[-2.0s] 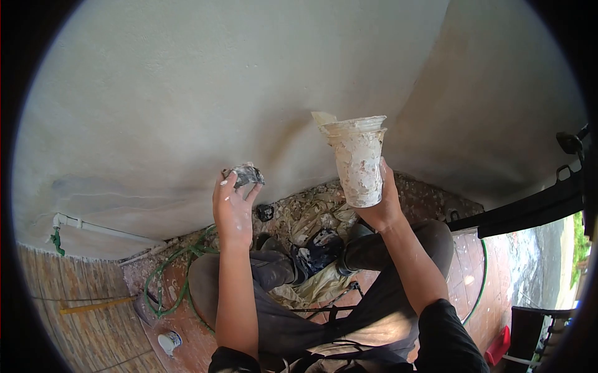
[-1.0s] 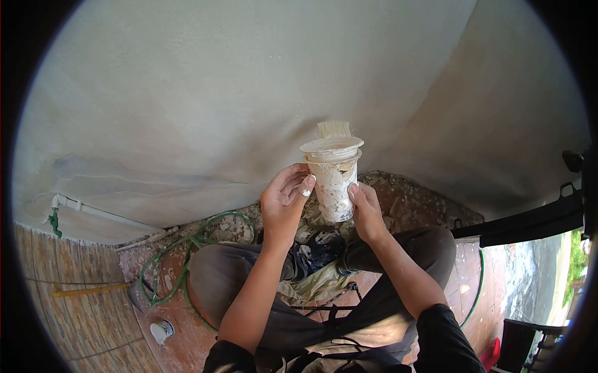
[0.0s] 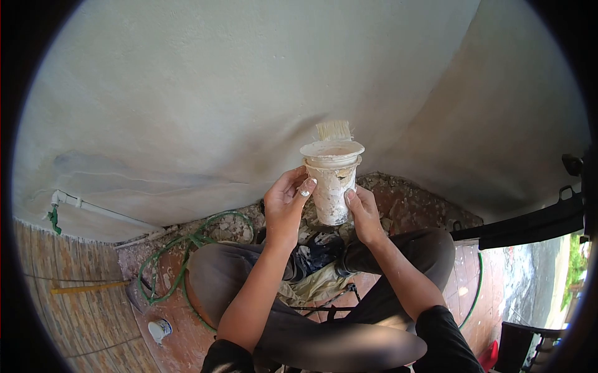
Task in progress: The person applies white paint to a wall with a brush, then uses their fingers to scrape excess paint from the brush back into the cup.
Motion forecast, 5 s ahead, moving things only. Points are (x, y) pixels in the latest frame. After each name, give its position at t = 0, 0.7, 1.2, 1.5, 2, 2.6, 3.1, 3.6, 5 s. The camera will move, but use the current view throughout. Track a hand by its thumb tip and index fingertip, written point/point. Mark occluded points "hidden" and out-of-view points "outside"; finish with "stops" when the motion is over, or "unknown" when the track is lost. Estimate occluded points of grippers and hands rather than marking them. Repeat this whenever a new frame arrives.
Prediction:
paint-crusted white plastic cup: (332, 182) (330, 185) (328, 181) (325, 176) (319, 179) (324, 181) (320, 181) (335, 186) (336, 186)
wooden-handled paintbrush: (335, 133) (337, 136) (339, 137) (360, 142) (360, 142) (364, 141) (368, 140) (375, 138) (386, 141)
left hand: (312, 182)/(308, 168) (309, 178)/(307, 169) (300, 176)/(303, 169) (328, 189)/(321, 171) (319, 183)/(311, 171) (333, 196)/(315, 170) (335, 193)/(313, 166) (333, 191)/(324, 174) (341, 200)/(329, 179)

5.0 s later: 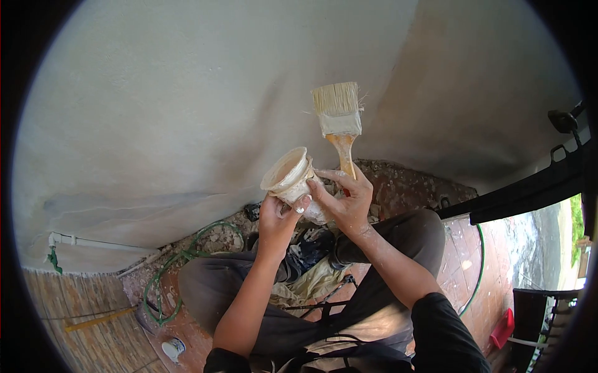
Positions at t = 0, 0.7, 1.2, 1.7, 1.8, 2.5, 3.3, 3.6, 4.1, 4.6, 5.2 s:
wooden-handled paintbrush: (341, 129) (357, 119) (329, 128) (330, 130) (335, 125) (331, 126) (335, 122) (336, 122) (340, 120) (320, 132) (333, 120)
right hand: (313, 185)/(321, 171) (328, 165)/(333, 156) (312, 178)/(318, 165) (318, 180)/(322, 171) (322, 174)/(323, 166) (317, 174)/(318, 170) (317, 176)/(321, 166) (322, 172)/(322, 167) (332, 168)/(328, 164) (310, 181)/(313, 166) (324, 170)/(324, 164)

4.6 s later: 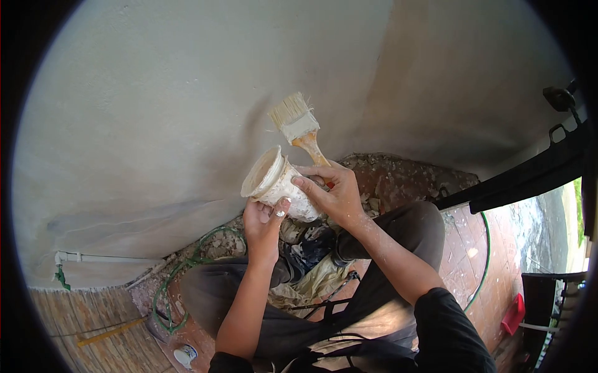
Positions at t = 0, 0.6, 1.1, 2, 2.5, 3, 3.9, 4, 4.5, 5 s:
paint-crusted white plastic cup: (282, 185) (290, 189) (275, 179) (292, 169) (283, 173) (284, 172) (289, 177) (294, 175) (295, 178) (292, 180)
wooden-handled paintbrush: (302, 132) (314, 119) (292, 143) (294, 122) (284, 127) (279, 130) (274, 144) (274, 147) (272, 144) (268, 148)
left hand: (285, 199)/(270, 181) (280, 197)/(275, 181) (269, 191)/(261, 176) (277, 201)/(257, 176) (276, 198)/(250, 170) (269, 192)/(256, 171) (290, 205)/(265, 171) (292, 207)/(270, 172) (291, 208)/(279, 175) (289, 208)/(279, 178)
right hand: (296, 182)/(298, 167) (309, 170)/(309, 164) (288, 194)/(297, 177) (293, 205)/(297, 176) (290, 201)/(296, 184) (285, 203)/(304, 192) (312, 174)/(296, 160) (321, 166)/(298, 157) (316, 175)/(295, 162) (311, 178)/(293, 165)

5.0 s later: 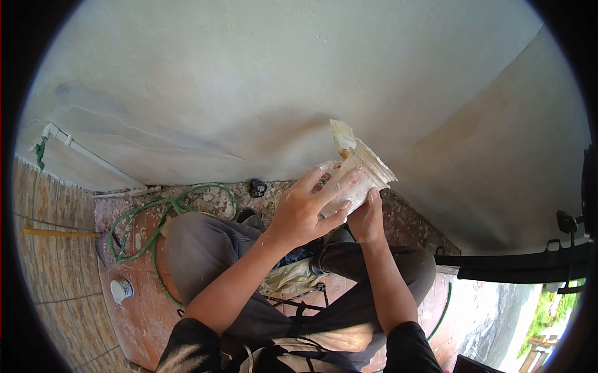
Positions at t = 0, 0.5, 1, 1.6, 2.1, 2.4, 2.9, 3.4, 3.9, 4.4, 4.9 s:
paint-crusted white plastic cup: (356, 180) (353, 187) (349, 183) (347, 180) (341, 180) (345, 181) (340, 170) (330, 172) (333, 169) (334, 172) (329, 164)
wooden-handled paintbrush: (345, 141) (322, 148) (346, 139) (363, 148) (357, 147) (353, 142) (356, 143) (339, 143) (352, 142) (349, 142) (358, 142)
left hand: (344, 204)/(354, 173) (346, 203)/(338, 158) (350, 202)/(338, 164) (336, 187)/(328, 167) (326, 181)/(322, 169) (328, 181)/(327, 171) (332, 185)/(327, 158) (328, 181)/(326, 158) (330, 182)/(325, 156) (328, 186)/(326, 162) (330, 180)/(322, 148)
right hand: (374, 188)/(354, 167) (380, 184)/(344, 165) (370, 187)/(351, 168) (339, 197)/(339, 185) (337, 196)/(336, 185) (360, 188)/(347, 176) (362, 180)/(343, 186) (349, 185)/(339, 199) (353, 184)/(344, 201) (345, 189)/(338, 208) (347, 185)/(342, 196)

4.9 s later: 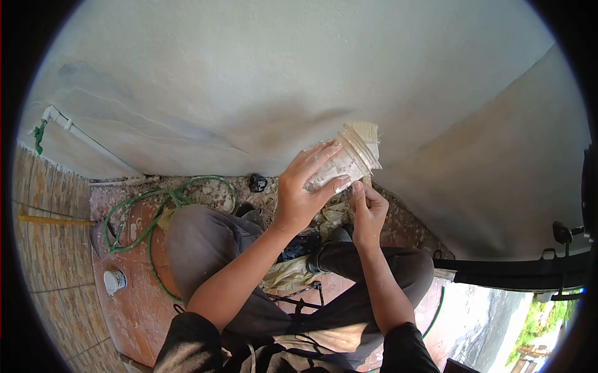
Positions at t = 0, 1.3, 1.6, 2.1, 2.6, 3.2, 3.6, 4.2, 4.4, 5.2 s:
paint-crusted white plastic cup: (340, 162) (342, 170) (342, 170) (342, 168) (342, 170) (346, 170) (347, 175) (336, 180) stops
left hand: (341, 179)/(336, 146) (331, 170)/(331, 165) (328, 171)/(327, 165) (340, 174)/(324, 167) (330, 166)/(322, 165) (336, 167)/(332, 150) (349, 180)/(338, 160) (333, 171)/(339, 166) stops
right hand: (355, 185)/(349, 195) (342, 189)/(350, 206) (341, 189)/(350, 206) (341, 188)/(349, 202) (339, 190)/(344, 198) (361, 181)/(353, 178) (358, 185)/(360, 175) (345, 191)/(354, 177) (347, 191)/(356, 176) (341, 194)/(354, 176)

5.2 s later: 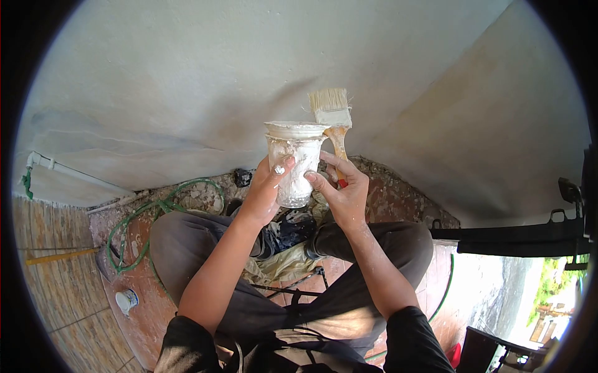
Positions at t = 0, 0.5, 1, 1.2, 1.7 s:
left hand: (289, 155)/(299, 146) (297, 153)/(286, 137) (286, 153)/(289, 144) (282, 154)/(290, 148) (278, 146)/(290, 137)

